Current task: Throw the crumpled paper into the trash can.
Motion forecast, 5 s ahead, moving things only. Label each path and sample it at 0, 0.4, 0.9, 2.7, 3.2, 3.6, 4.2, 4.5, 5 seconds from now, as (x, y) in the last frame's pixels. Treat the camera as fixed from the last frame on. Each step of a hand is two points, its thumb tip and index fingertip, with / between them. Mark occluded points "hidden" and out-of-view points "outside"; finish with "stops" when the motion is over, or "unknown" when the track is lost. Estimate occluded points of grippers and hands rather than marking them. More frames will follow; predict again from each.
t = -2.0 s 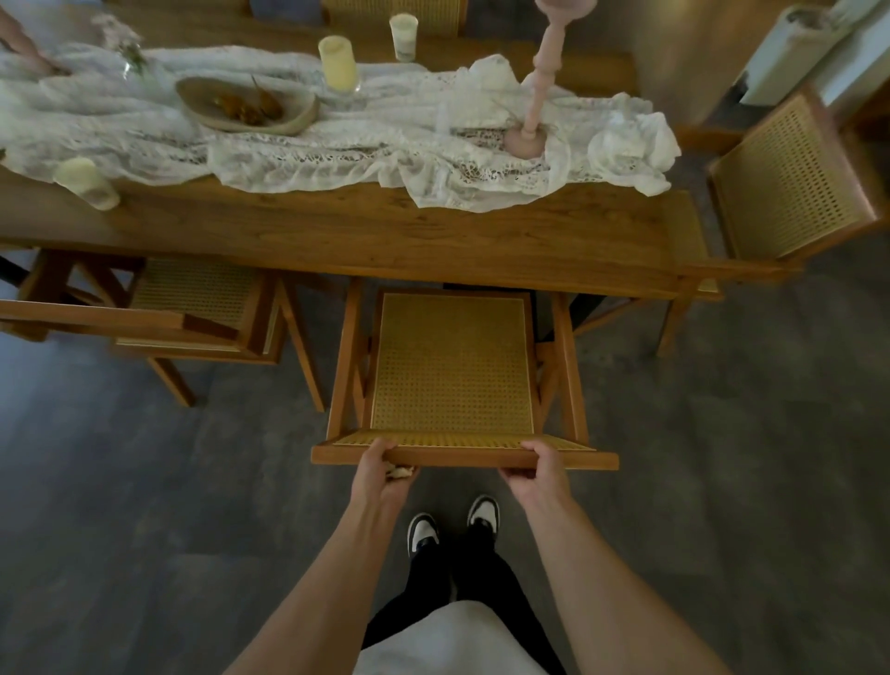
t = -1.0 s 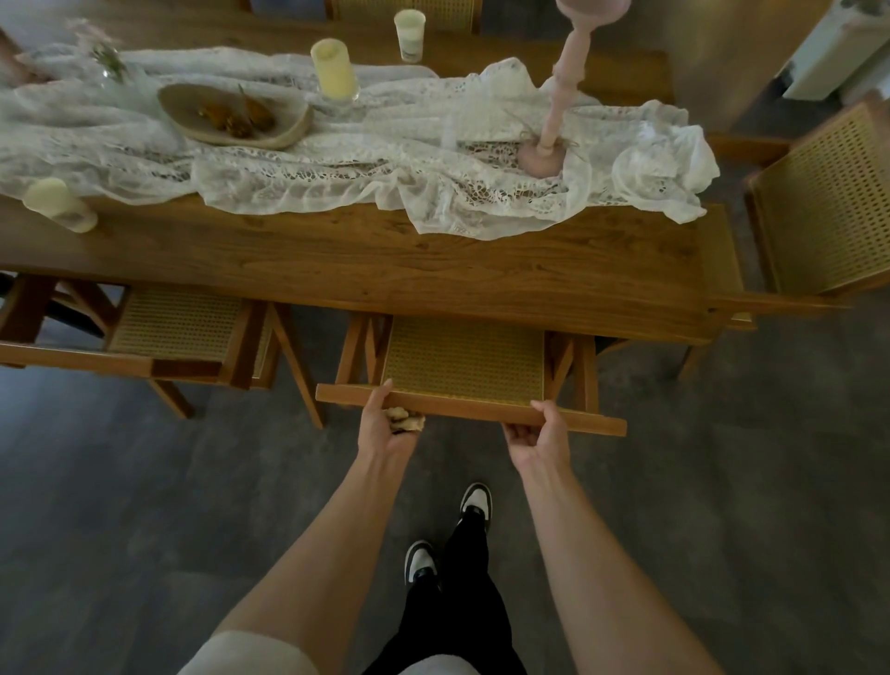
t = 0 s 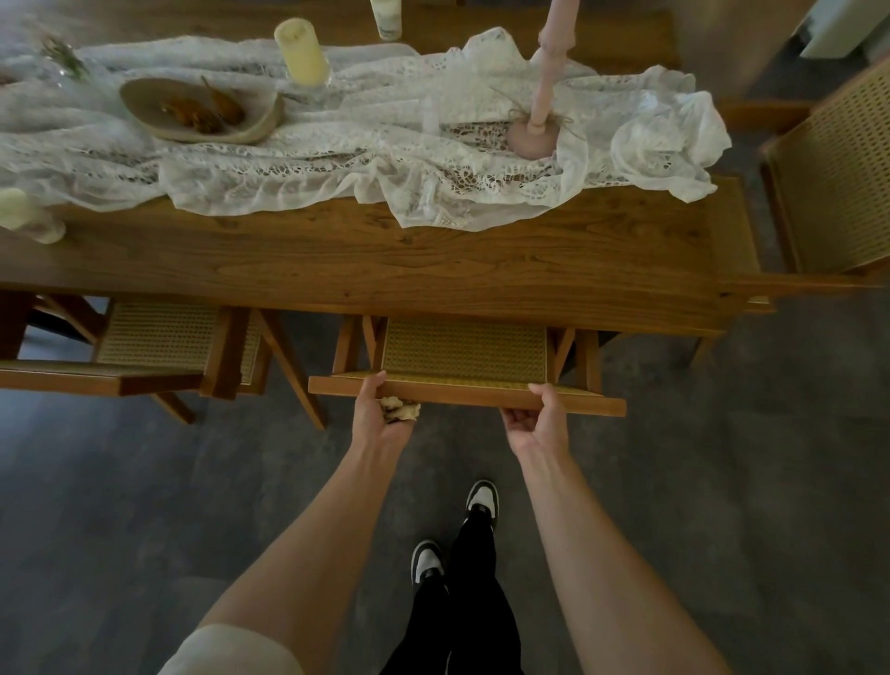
crumpled paper: (400, 409) (404, 424) (418, 446) outside outside outside outside outside outside
left hand: (396, 371)/(393, 372) (401, 392)/(406, 389) (413, 412)/(421, 402) outside outside outside outside outside outside
right hand: (525, 384)/(536, 385) (507, 394)/(501, 396) (463, 415)/(440, 410) outside outside outside outside outside outside

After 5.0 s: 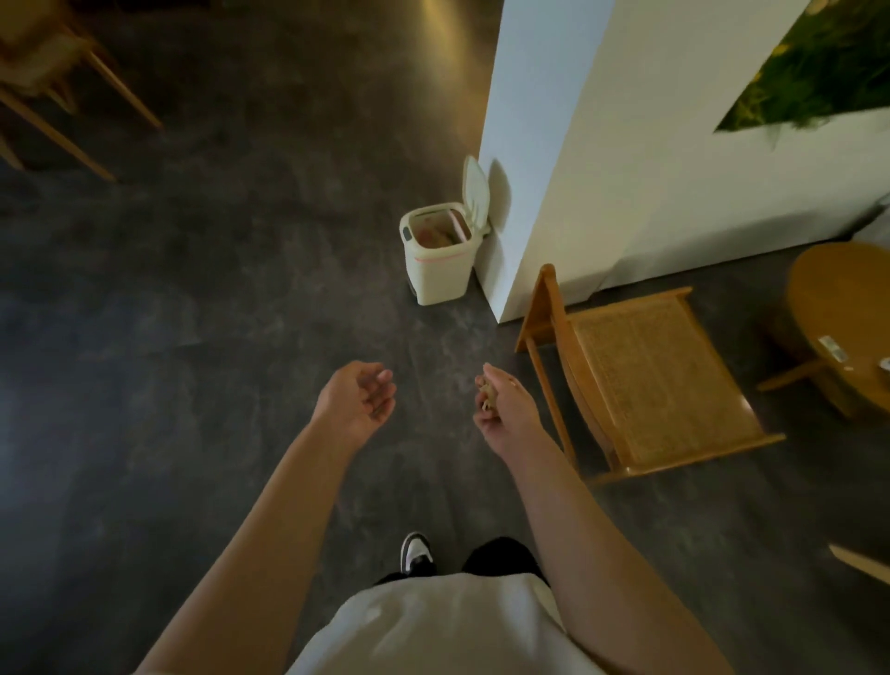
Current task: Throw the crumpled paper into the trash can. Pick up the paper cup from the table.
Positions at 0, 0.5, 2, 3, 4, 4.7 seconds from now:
crumpled paper: (487, 397) (472, 238) hidden hidden hidden hidden
left hand: (380, 371)/(384, 371) (392, 220)/(396, 214) (382, 234)/(384, 236) (320, 164)/(323, 159) (107, 290)/(108, 294) outside
right hand: (479, 375)/(480, 379) (468, 224)/(465, 234) (419, 237)/(422, 230) (334, 158)/(334, 155) (91, 245)/(90, 248) outside

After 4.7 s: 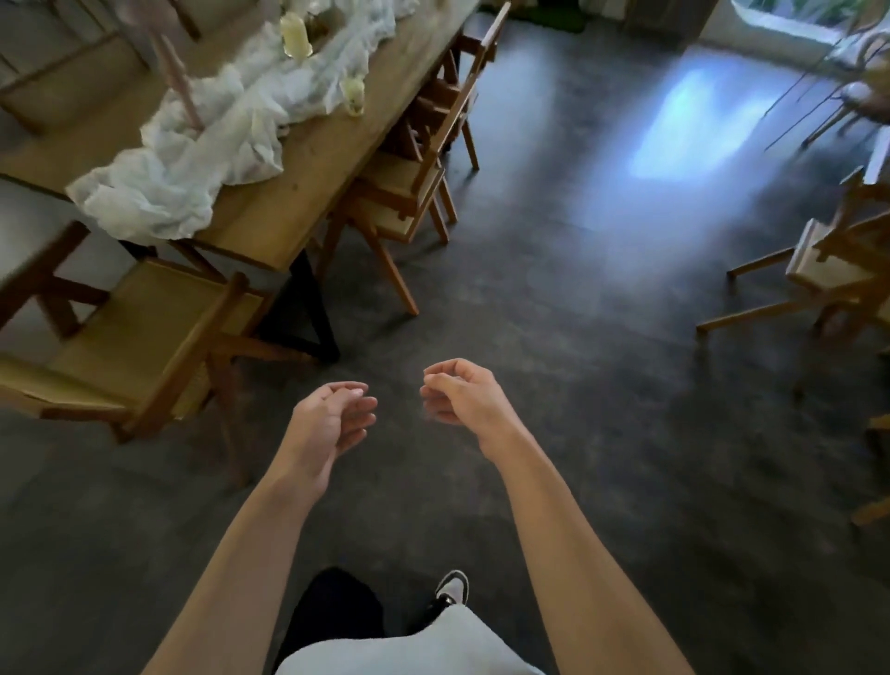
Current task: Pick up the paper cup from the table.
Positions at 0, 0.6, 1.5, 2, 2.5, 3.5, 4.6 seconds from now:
white paper cup: (353, 95) (353, 95) (353, 95) (353, 95) (351, 98) (459, 58) (512, 17)
left hand: (356, 390)/(368, 390) (296, 203)/(307, 207) (344, 100)/(350, 102) (318, 96)/(323, 96) (321, 93)/(325, 93) (481, 48)/(469, 50) (527, 11)/(516, 4)
right hand: (430, 377)/(425, 378) (358, 202)/(355, 204) (371, 82)/(376, 81) (350, 91)/(344, 71) (352, 89)/(349, 82) (460, 13)/(463, 41) (535, 16)/(535, 30)

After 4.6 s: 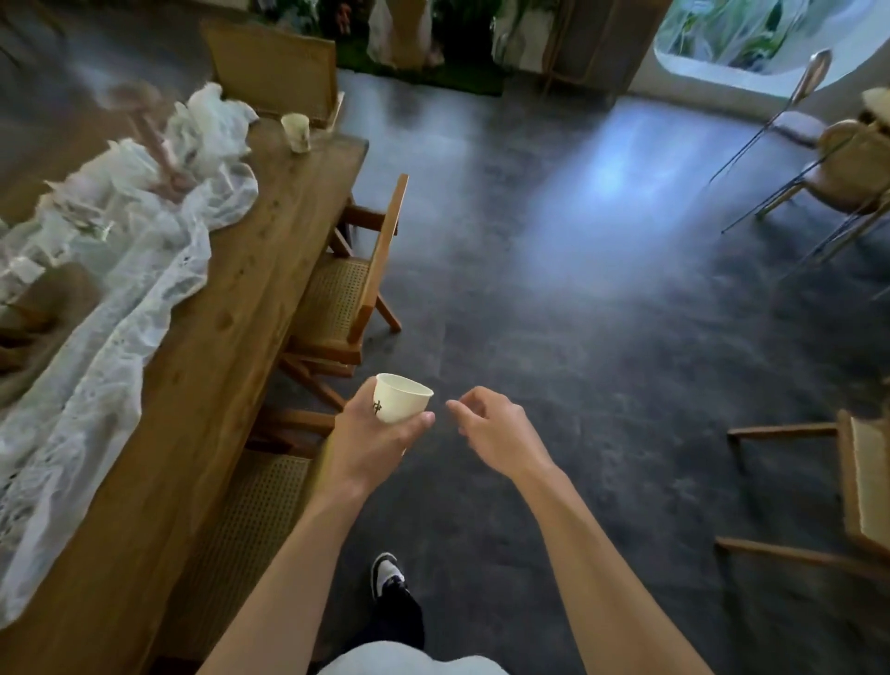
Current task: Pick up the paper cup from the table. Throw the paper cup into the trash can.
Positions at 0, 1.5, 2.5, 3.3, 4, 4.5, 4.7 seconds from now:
white paper cup: (399, 404) (333, 131) (308, 136) (362, 107) (406, 76) (421, 40) (407, 31)
white paper cup: (296, 132) (296, 132) (307, 142) (360, 77) (406, 59) (422, 23) (407, 15)
left hand: (432, 413)/(404, 394) (353, 114)/(338, 117) (324, 114)/(307, 124) (378, 90)/(361, 92) (426, 55)/(407, 65) (439, 22)/(421, 26) (424, 14)/(409, 19)
right hand: (450, 397)/(455, 411) (360, 127)/(356, 121) (310, 141)/(291, 134) (343, 54)/(336, 70) (410, 58)/(407, 78) (444, 39)/(446, 43) (437, 17)/(437, 29)

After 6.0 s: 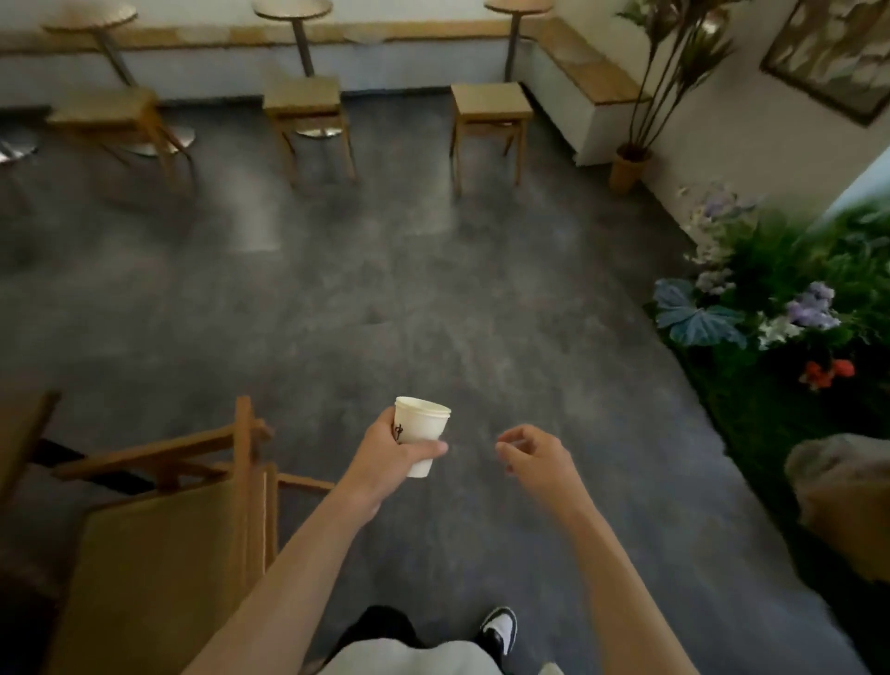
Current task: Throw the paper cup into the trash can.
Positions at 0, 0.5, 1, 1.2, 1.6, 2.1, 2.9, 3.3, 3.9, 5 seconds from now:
white paper cup: (419, 433) (314, 347) (199, 278) (176, 277) (127, 213) (21, 252) outside outside outside outside
white paper cup: (421, 418) (309, 335) (192, 270) (166, 271) (117, 209) (7, 251) outside outside outside outside
left hand: (445, 448)/(428, 419) (336, 340)/(317, 337) (218, 266)/(197, 271) (192, 264)/(171, 270) (141, 203)/(119, 207) (28, 236)/(13, 252) outside outside outside outside
right hand: (499, 448)/(498, 448) (389, 314)/(385, 311) (266, 253)/(264, 251) (224, 234)/(227, 240) (168, 191)/(173, 204) (47, 209)/(46, 217) outside outside outside outside

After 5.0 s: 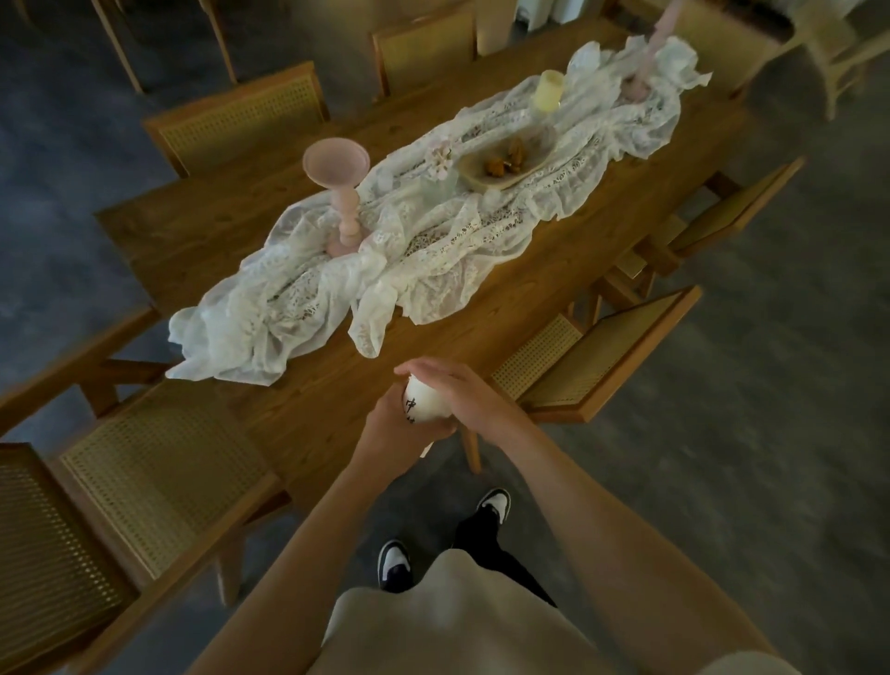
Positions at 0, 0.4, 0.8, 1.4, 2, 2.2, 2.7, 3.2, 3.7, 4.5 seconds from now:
white paper cup: (424, 409) (479, 405) (642, 391) (812, 360) outside outside outside outside outside outside
white paper cup: (426, 399) (482, 394) (647, 382) (817, 353) outside outside outside outside outside outside
white paper cup: (427, 391) (482, 388) (633, 377) (796, 352) (878, 238) (889, 225) outside outside (876, 45) outside
left hand: (456, 427)/(432, 391) (505, 428)/(487, 392) (677, 414)/(654, 384) (830, 379)/(813, 346) outside outside outside outside outside/(885, 32) outside
right hand: (414, 364)/(394, 371) (492, 358)/(462, 369) (655, 361)/(632, 365) (829, 350)/(795, 367) outside/(875, 248) outside/(889, 230) outside outside outside/(884, 45) outside

